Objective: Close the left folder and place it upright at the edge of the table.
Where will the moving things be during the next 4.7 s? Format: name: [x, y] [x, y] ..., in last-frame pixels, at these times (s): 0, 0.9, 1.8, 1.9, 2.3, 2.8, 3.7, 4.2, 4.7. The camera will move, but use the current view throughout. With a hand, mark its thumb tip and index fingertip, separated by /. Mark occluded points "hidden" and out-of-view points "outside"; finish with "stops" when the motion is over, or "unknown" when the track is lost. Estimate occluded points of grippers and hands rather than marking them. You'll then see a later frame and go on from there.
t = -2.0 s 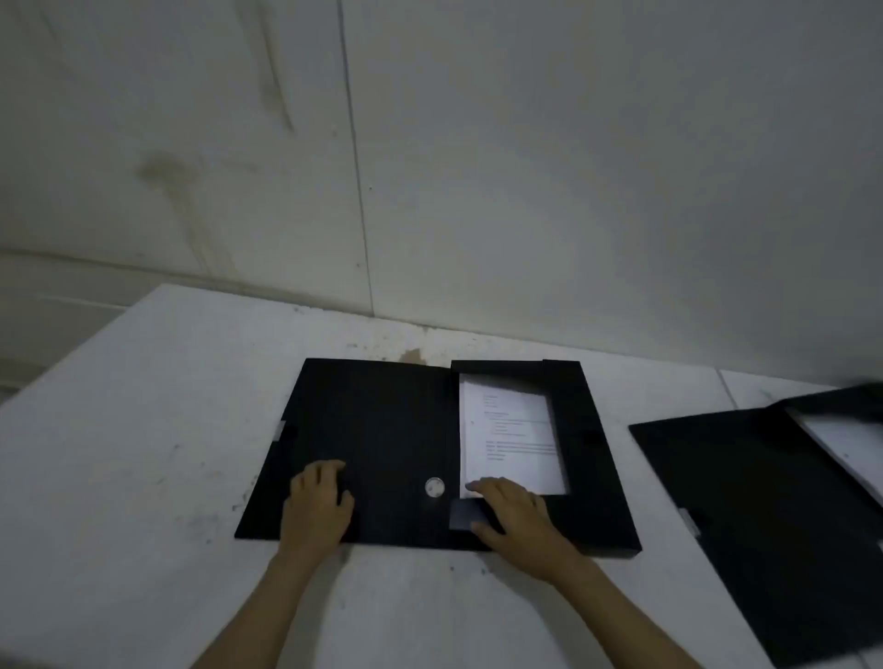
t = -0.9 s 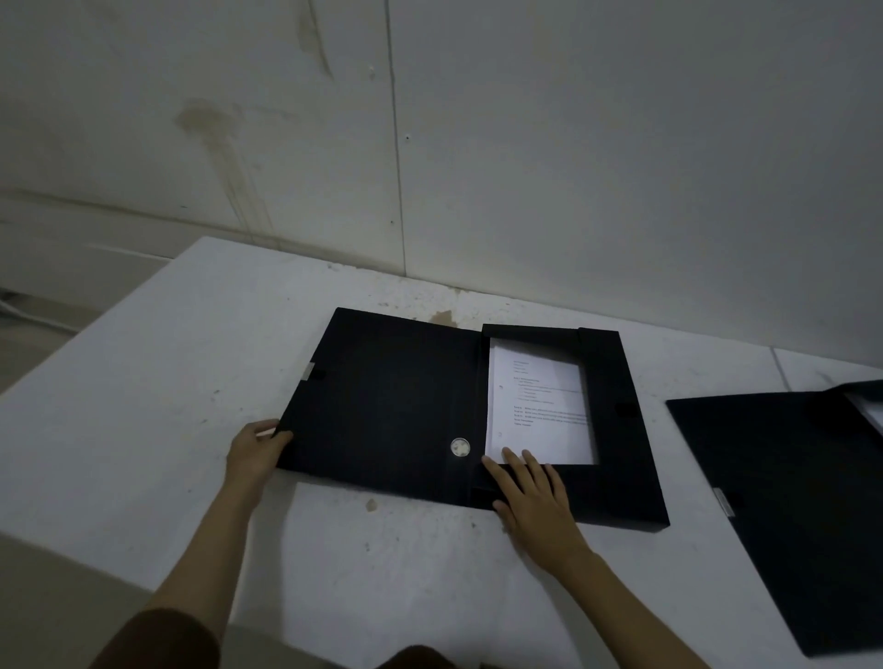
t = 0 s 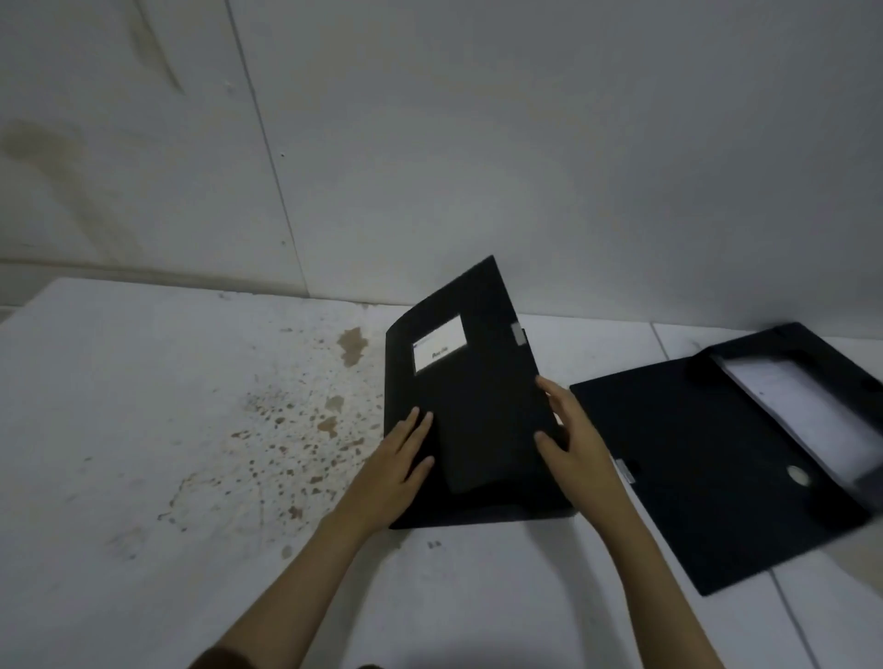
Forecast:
black box folder with white label: [469, 411] [473, 425] [439, 431] [418, 422] [172, 395] outside outside outside outside
left hand: [440, 454]/[432, 411] [443, 472]/[440, 429] [384, 445]/[364, 417] [350, 441]/[331, 413] [36, 393]/[20, 393] outside outside outside outside
right hand: [533, 435]/[531, 378] [503, 427]/[534, 389] [472, 447]/[517, 408] [445, 439]/[494, 398] [215, 413]/[283, 356] outside outside outside outside

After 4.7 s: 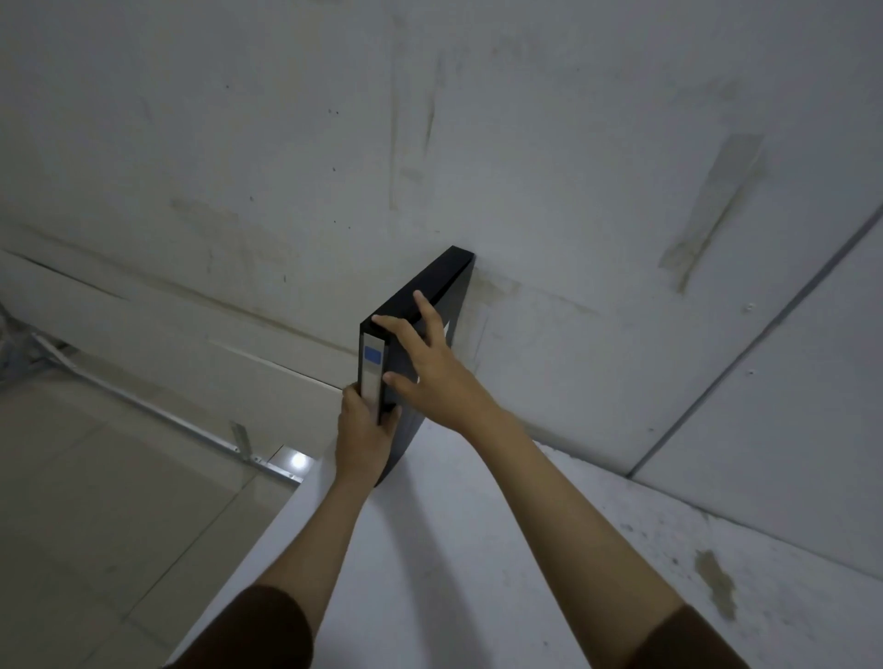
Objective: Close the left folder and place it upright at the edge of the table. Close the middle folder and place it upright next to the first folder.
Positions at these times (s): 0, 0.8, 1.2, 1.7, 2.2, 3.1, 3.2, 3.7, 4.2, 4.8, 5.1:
left hand: [401, 405]/[373, 395] [575, 516]/[586, 503] outside outside outside outside outside outside outside outside outside
right hand: [389, 379]/[376, 321] [689, 556]/[660, 523] outside outside outside outside outside outside outside outside outside

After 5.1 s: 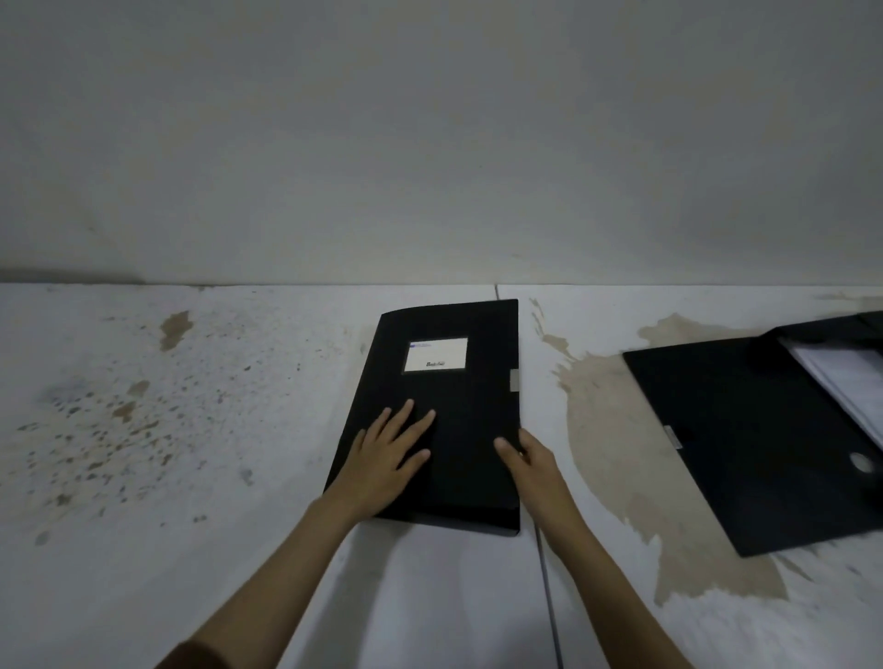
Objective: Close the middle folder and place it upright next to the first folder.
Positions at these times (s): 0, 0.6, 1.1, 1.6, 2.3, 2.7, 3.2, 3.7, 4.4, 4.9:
black box folder with white label: [439, 414] [436, 421] [436, 423] [436, 434] [312, 437] outside outside outside outside outside
left hand: [430, 449]/[430, 408] [431, 471]/[424, 420] [418, 461]/[413, 430] [383, 439]/[342, 418] [199, 428]/[219, 440] outside outside outside outside outside
right hand: [493, 437]/[485, 435] [480, 452]/[516, 401] [472, 445]/[509, 402] [474, 455]/[509, 410] [352, 452]/[392, 400] [26, 453]/[79, 381] outside outside outside outside

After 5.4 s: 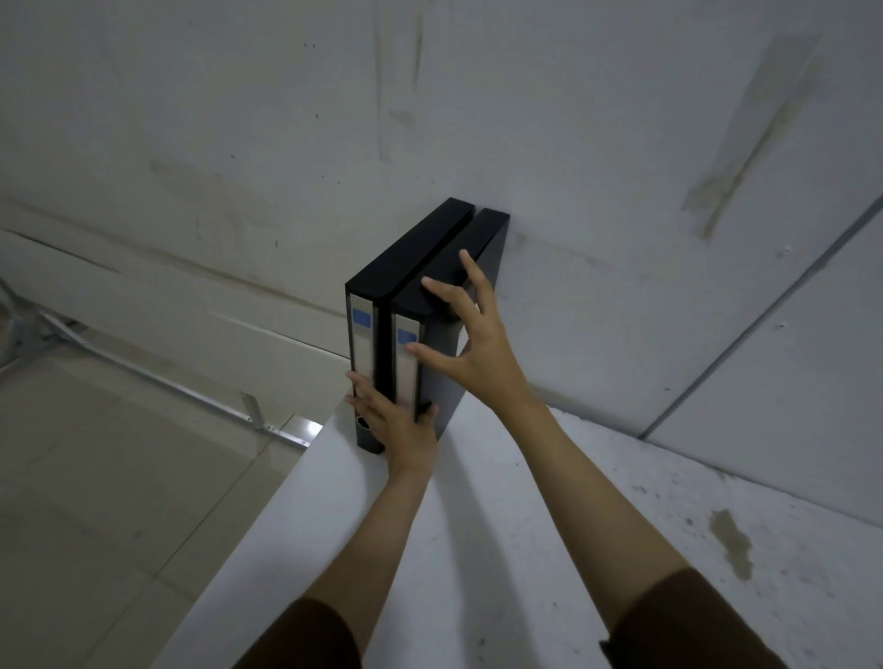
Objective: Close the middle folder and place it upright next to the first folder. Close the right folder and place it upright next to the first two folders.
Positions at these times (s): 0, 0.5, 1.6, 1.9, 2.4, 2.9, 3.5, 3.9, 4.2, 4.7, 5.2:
black box folder with white label: [448, 328] [449, 329] [492, 384] stops
left hand: [435, 404]/[348, 377] [439, 407]/[349, 375] outside outside outside outside outside outside outside outside outside
right hand: [406, 347]/[424, 288] [404, 347]/[433, 269] outside outside outside outside outside outside outside outside outside

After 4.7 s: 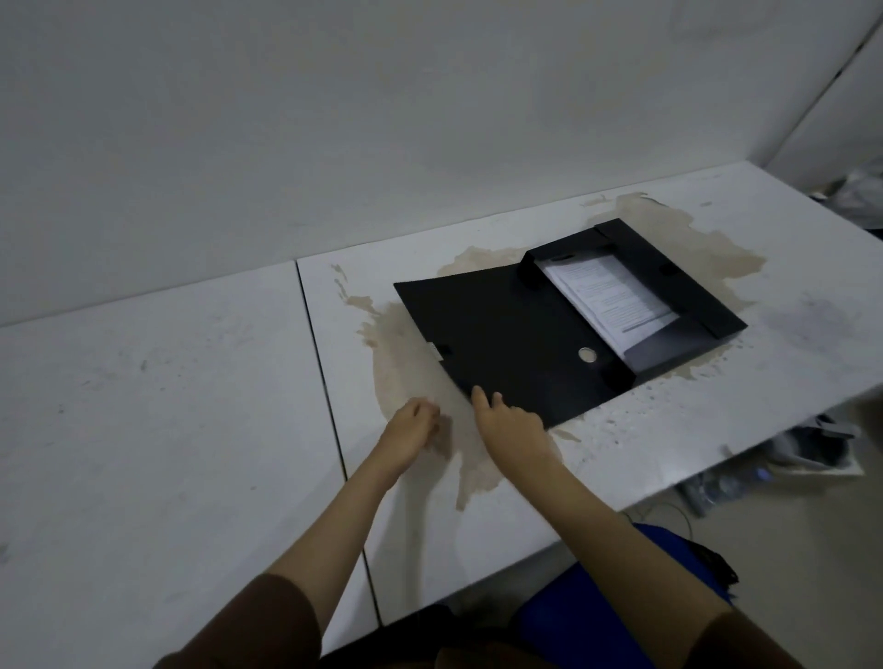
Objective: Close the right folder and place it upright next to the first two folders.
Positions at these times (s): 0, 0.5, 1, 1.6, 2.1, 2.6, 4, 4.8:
black box folder with white label: [566, 324] [483, 354] [384, 381] [350, 393] [360, 389] [356, 396] outside outside
left hand: [432, 398]/[444, 404] [319, 383]/[326, 373] [172, 375]/[190, 355] [339, 387]/[341, 357] [351, 433]/[332, 391] [346, 443]/[332, 394] outside outside
right hand: [491, 423]/[476, 380] [456, 438]/[456, 391] [471, 436]/[492, 394] [411, 401]/[395, 407] [423, 406]/[435, 385] [398, 402]/[428, 351] outside outside

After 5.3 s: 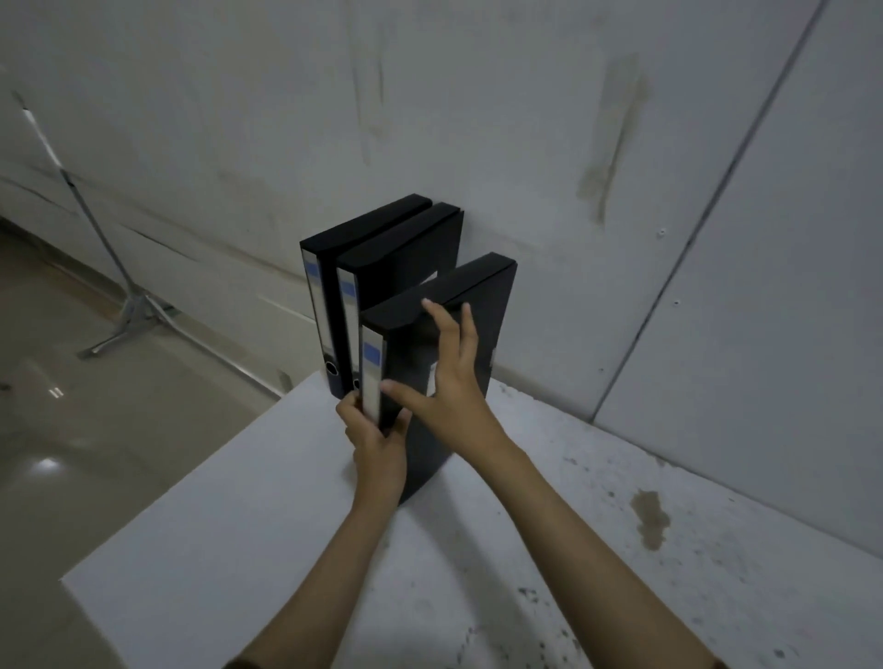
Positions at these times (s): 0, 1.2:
black box folder with white label: [436, 370] [394, 292]
left hand: [405, 410]/[370, 391] [334, 283]/[309, 278]
right hand: [380, 386]/[417, 298] [361, 316]/[406, 255]

